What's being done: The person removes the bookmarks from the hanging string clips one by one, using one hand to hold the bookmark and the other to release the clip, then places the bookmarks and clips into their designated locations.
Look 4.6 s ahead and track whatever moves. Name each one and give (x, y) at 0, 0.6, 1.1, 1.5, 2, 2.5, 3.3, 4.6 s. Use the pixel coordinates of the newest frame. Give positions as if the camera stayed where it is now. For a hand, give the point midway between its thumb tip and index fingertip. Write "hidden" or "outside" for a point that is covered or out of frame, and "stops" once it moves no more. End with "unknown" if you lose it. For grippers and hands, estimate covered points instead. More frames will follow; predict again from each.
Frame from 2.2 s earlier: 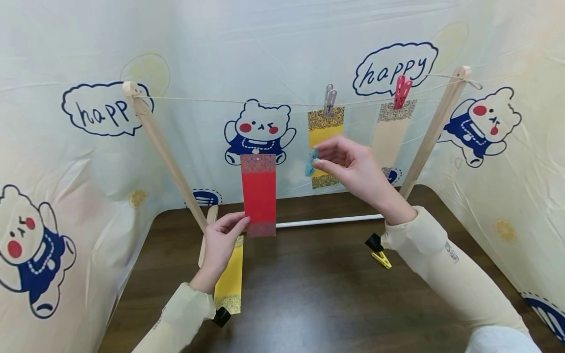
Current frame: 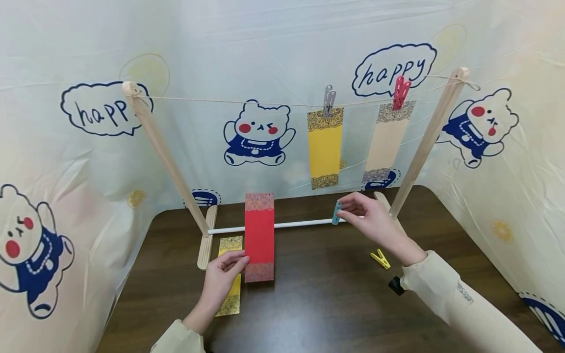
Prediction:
red bookmark: (260, 237) (255, 249) (251, 256) (248, 262) (246, 268) (241, 271) (236, 271) (235, 272)
teal clothespin: (336, 213) (345, 220) (348, 227) (349, 231) (351, 234) (351, 234) (350, 236) (353, 240)
left hand: (240, 258) (235, 267) (230, 275) (228, 280) (227, 285) (222, 288) (217, 286) (211, 280)
right hand: (330, 210) (339, 217) (342, 224) (342, 230) (344, 231) (343, 231) (343, 232) (346, 236)

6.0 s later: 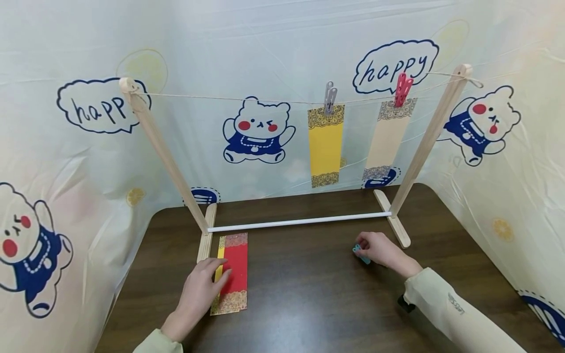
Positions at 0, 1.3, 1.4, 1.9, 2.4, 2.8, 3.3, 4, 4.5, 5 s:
left hand: (221, 270) (221, 262) (222, 261) (227, 253) (238, 242) (248, 232) (257, 225) (269, 208) (279, 196) (287, 181)
right hand: (348, 251) (346, 235) (346, 234) (342, 230) (340, 222) (340, 215) (341, 207) (342, 189) (344, 172) (343, 147)

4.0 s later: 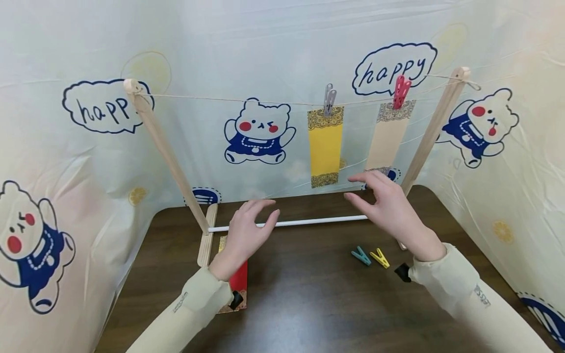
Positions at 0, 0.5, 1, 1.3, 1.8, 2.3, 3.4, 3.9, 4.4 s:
left hand: (269, 207) (278, 196) (287, 181) (288, 173) (295, 164) (305, 162) stops
right hand: (341, 189) (343, 173) (342, 148) (340, 130) (339, 102) (333, 88) (320, 91) (320, 92) (324, 86)

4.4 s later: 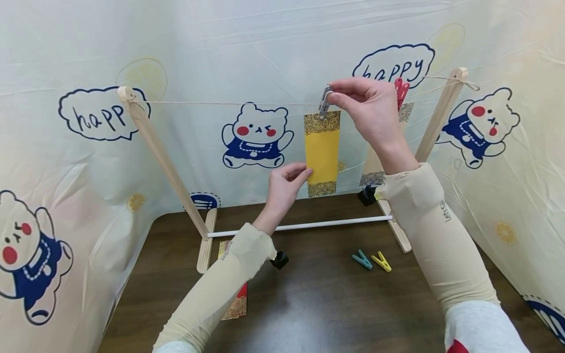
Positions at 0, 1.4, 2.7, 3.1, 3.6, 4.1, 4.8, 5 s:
yellow bookmark: (322, 155) (319, 162) (311, 178) (308, 187) (305, 197) (300, 206) (293, 218) (289, 221)
gray clothespin: (326, 101) (335, 97) (330, 141) (329, 152) (330, 166) (332, 178) (334, 195) (333, 199)
left hand: (305, 168) (304, 174) (294, 191) (291, 198) (287, 208) (283, 218) (275, 230) (272, 233)
right hand: (320, 90) (335, 87) (326, 134) (326, 147) (326, 161) (328, 175) (328, 192) (328, 196)

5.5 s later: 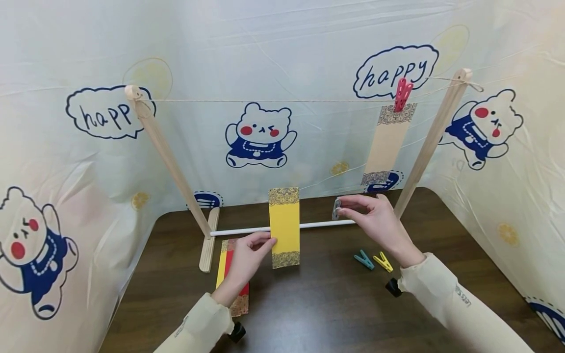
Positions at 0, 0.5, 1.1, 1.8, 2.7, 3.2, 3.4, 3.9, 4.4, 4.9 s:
yellow bookmark: (285, 227) (278, 237) (269, 247) (259, 264) (246, 274) stops
gray clothespin: (336, 209) (338, 219) (338, 229) (338, 239) (340, 244) (340, 249) (340, 249) (341, 252) (343, 254) (343, 258)
left hand: (268, 240) (261, 249) (252, 259) (241, 273) (229, 280) (225, 279) (225, 279) (222, 279) (220, 279) (225, 271)
right hand: (330, 207) (331, 215) (331, 225) (331, 235) (330, 240) (330, 245) (330, 245) (331, 247) (333, 248) (332, 252)

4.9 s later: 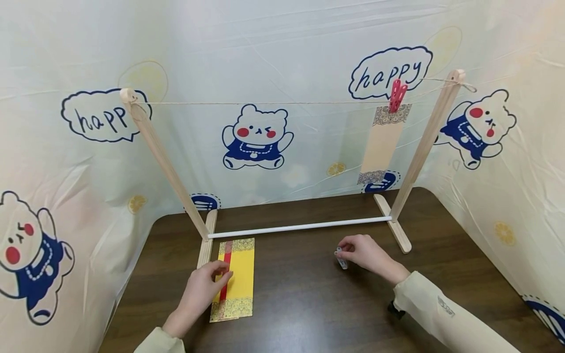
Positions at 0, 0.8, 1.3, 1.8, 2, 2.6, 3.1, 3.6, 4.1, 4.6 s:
left hand: (223, 273) (220, 266) (221, 263) (225, 256) (228, 253) (245, 241) (262, 231) (284, 219) (307, 210) (323, 192)
right hand: (329, 253) (327, 255) (329, 257) (332, 244) (335, 238) (343, 221) (353, 208) (364, 195) (373, 175) (384, 147)

